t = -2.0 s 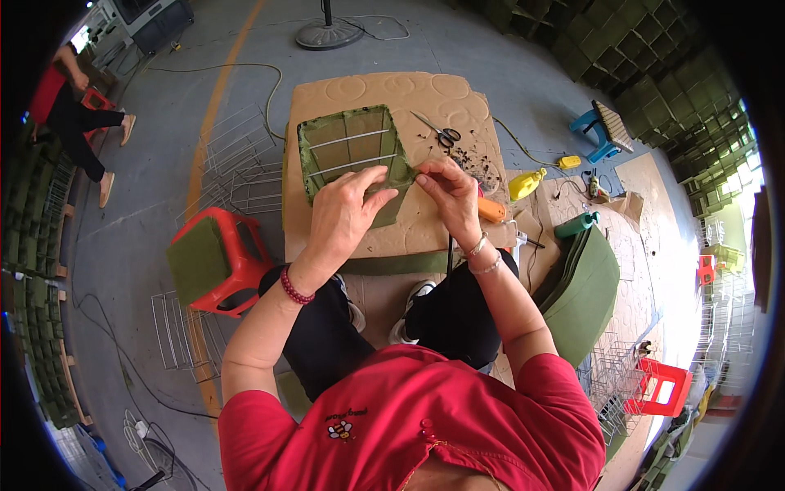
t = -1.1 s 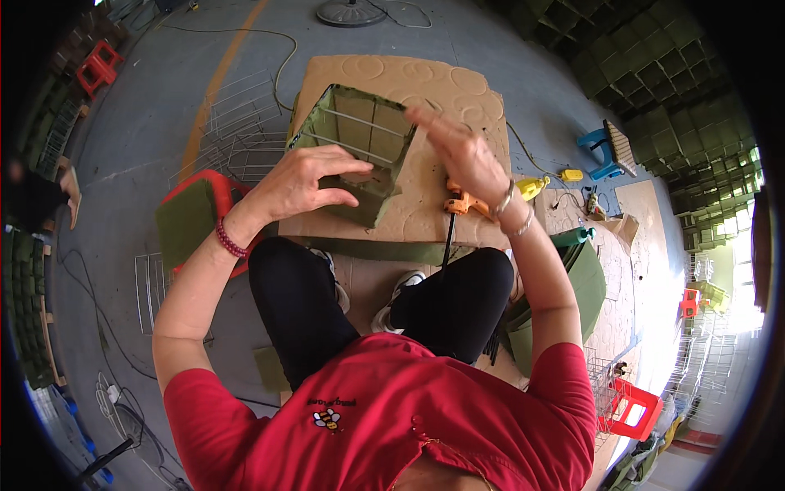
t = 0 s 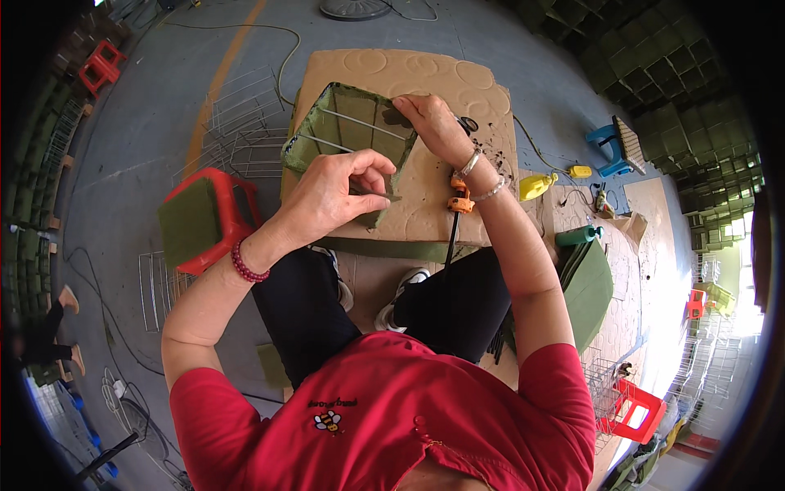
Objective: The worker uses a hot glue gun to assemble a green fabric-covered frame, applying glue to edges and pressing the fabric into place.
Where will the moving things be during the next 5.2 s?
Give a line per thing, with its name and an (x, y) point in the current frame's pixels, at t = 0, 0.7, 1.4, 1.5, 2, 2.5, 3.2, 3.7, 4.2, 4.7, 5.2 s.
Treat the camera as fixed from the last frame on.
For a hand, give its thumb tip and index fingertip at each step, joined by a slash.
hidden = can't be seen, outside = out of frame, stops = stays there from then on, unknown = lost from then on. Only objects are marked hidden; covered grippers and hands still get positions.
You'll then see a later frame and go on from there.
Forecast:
left hand: (382, 203)/(388, 176) (386, 202)/(394, 161) (386, 200)/(395, 152) (381, 194)/(386, 150) (384, 191)/(397, 149) (342, 188)/(338, 176) (379, 195)/(392, 155) (376, 187)/(381, 155) (368, 177)/(373, 148) (358, 204)/(360, 190) (372, 204)/(380, 151)
right hand: (395, 101)/(403, 112) (396, 102)/(400, 112) (397, 101)/(399, 111) (396, 102)/(400, 112) (395, 101)/(399, 113) (418, 221)/(411, 207) (380, 104)/(381, 90) (388, 105)/(384, 96) (397, 207)/(384, 186) (400, 204)/(378, 181) (387, 205)/(383, 199)

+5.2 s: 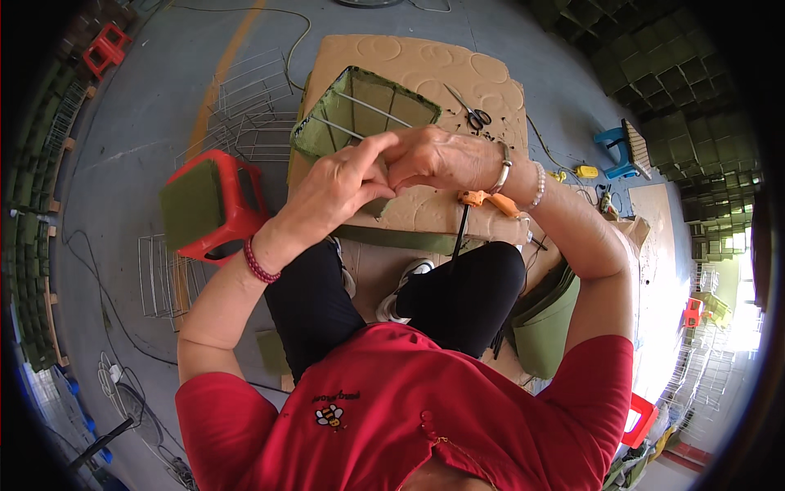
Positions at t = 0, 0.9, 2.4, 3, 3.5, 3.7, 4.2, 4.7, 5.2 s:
green fabric-covered wire frame: (365, 128) (365, 131) (364, 127) (365, 108) (366, 110) (365, 107) (353, 102) stops
left hand: (388, 193)/(401, 139) (377, 190)/(405, 145) (335, 132)/(337, 106) (372, 128)/(388, 97) (353, 151)/(365, 130) (360, 142)/(373, 116) (334, 125)/(336, 106) (358, 143)/(373, 121) (387, 127)/(412, 93)
right hand: (403, 195)/(399, 188) (415, 196)/(403, 182) (414, 168)/(407, 146) (411, 134)/(400, 124) (399, 132)/(389, 112) (400, 132)/(392, 119) (421, 134)/(405, 117) (397, 153)/(384, 132) (411, 134)/(400, 128)

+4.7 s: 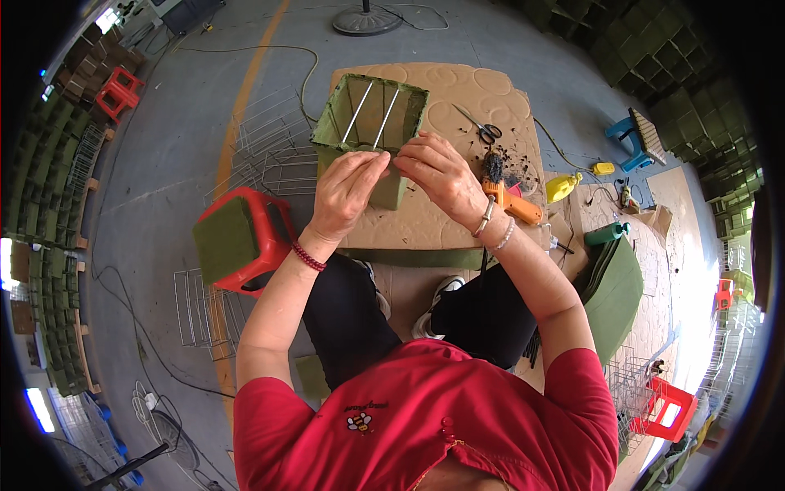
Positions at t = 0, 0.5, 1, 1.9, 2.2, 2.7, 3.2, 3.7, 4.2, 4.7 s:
green fabric-covered wire frame: (369, 133) (369, 133) (365, 135) (367, 140) (369, 139) (371, 142) (381, 179) (402, 206) (410, 201) (426, 172)
left hand: (379, 171)/(389, 150) (403, 154)/(422, 120) (372, 165)/(382, 146) (364, 161)/(369, 138) (374, 158)/(385, 126) (381, 160)/(393, 129) (395, 237)/(416, 209) (426, 282)/(443, 261) (432, 278)/(453, 257) (447, 241)/(474, 223)
right hand: (415, 176)/(402, 159) (426, 157)/(415, 153) (427, 173)/(413, 149) (404, 166)/(392, 154) (395, 155)/(392, 148) (413, 162)/(412, 155) (468, 204)/(465, 202) (456, 251)/(467, 262) (463, 234)/(476, 243) (479, 199)/(488, 215)

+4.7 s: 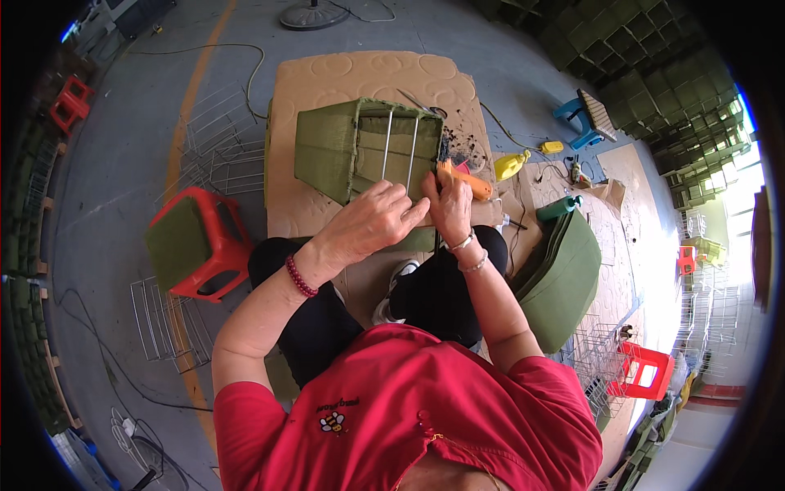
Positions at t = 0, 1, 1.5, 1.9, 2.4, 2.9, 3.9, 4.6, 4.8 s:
green fabric-covered wire frame: (370, 152) (383, 172) (383, 165) (379, 166) (381, 149) (383, 151) (393, 131) (377, 131) (372, 131)
left hand: (397, 218)/(422, 197) (400, 115)/(403, 99) (382, 108)/(382, 97) (386, 107)/(383, 95) (396, 92)/(390, 81) (292, 118)/(271, 117) (299, 131)/(299, 131) (385, 167)/(368, 123) (382, 154)/(360, 115)
right hand: (426, 176)/(435, 192) (417, 216)/(419, 239) (394, 243)/(389, 224) (382, 243)/(375, 222) (379, 211)/(389, 193) (425, 191)/(432, 188) (415, 152)/(418, 151) (378, 163)/(394, 155) (453, 136)/(451, 142)

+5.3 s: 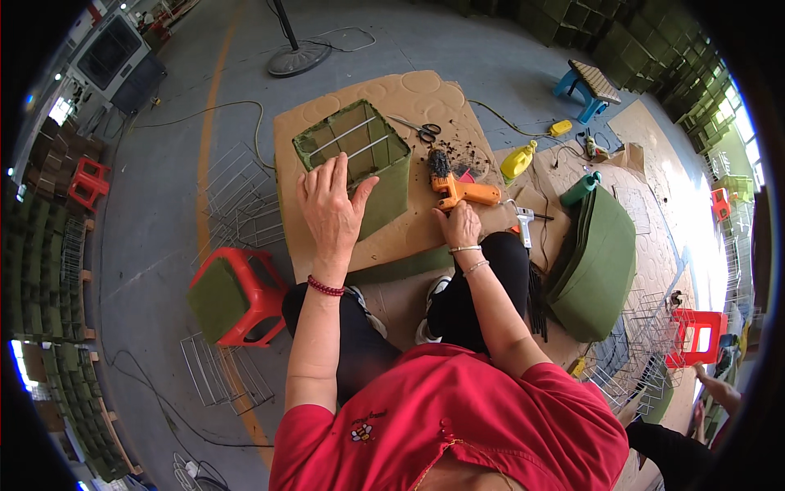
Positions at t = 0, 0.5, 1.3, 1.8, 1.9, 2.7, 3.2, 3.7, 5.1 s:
orange hot glue gun: (451, 187) (451, 187) (451, 187) (451, 187) (451, 187) (455, 173) (455, 176) (455, 176) (496, 142)
left hand: (378, 178)/(344, 156) (347, 147)/(328, 132) (323, 115)/(317, 92) (153, 166)/(147, 147) (111, 206)/(106, 184) (299, 268)/(297, 245) (366, 318)/(374, 323) (259, 438)/(253, 437) (303, 135)/(306, 134)
right hand: (435, 215)/(457, 207) (443, 200)/(472, 180) (436, 204)/(467, 180) (441, 202)/(474, 179) (443, 201)/(476, 180) (445, 193)/(474, 178) (353, 168)/(359, 130) (339, 186)/(342, 146) (480, 167)/(495, 154)

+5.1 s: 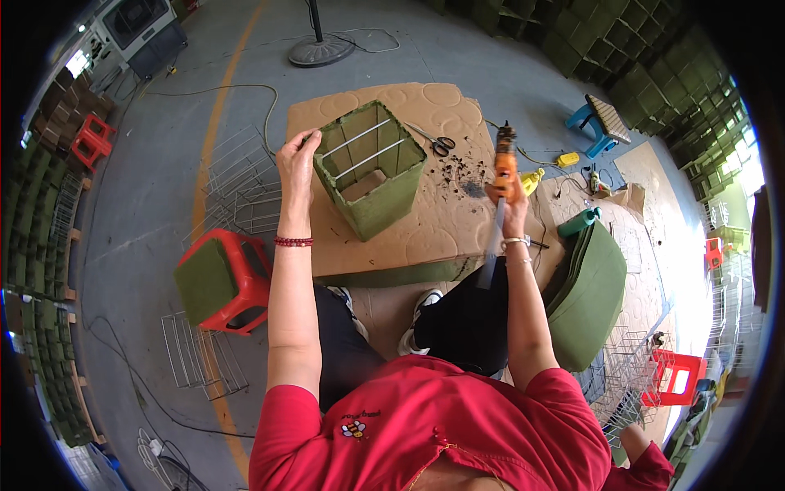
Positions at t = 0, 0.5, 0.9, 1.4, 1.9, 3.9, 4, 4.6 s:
green fabric-covered wire frame: (369, 168) (379, 172) stops
orange hot glue gun: (505, 166) (479, 245) (457, 265) (450, 267) (454, 262) (455, 261) (454, 261) (449, 264)
right hand: (486, 188)/(501, 178) (494, 279)/(470, 267) (464, 303)/(446, 282) (460, 302)/(441, 285) (459, 298)/(446, 283) (453, 292)/(447, 281) (453, 293)/(446, 281) (448, 294)/(441, 287)

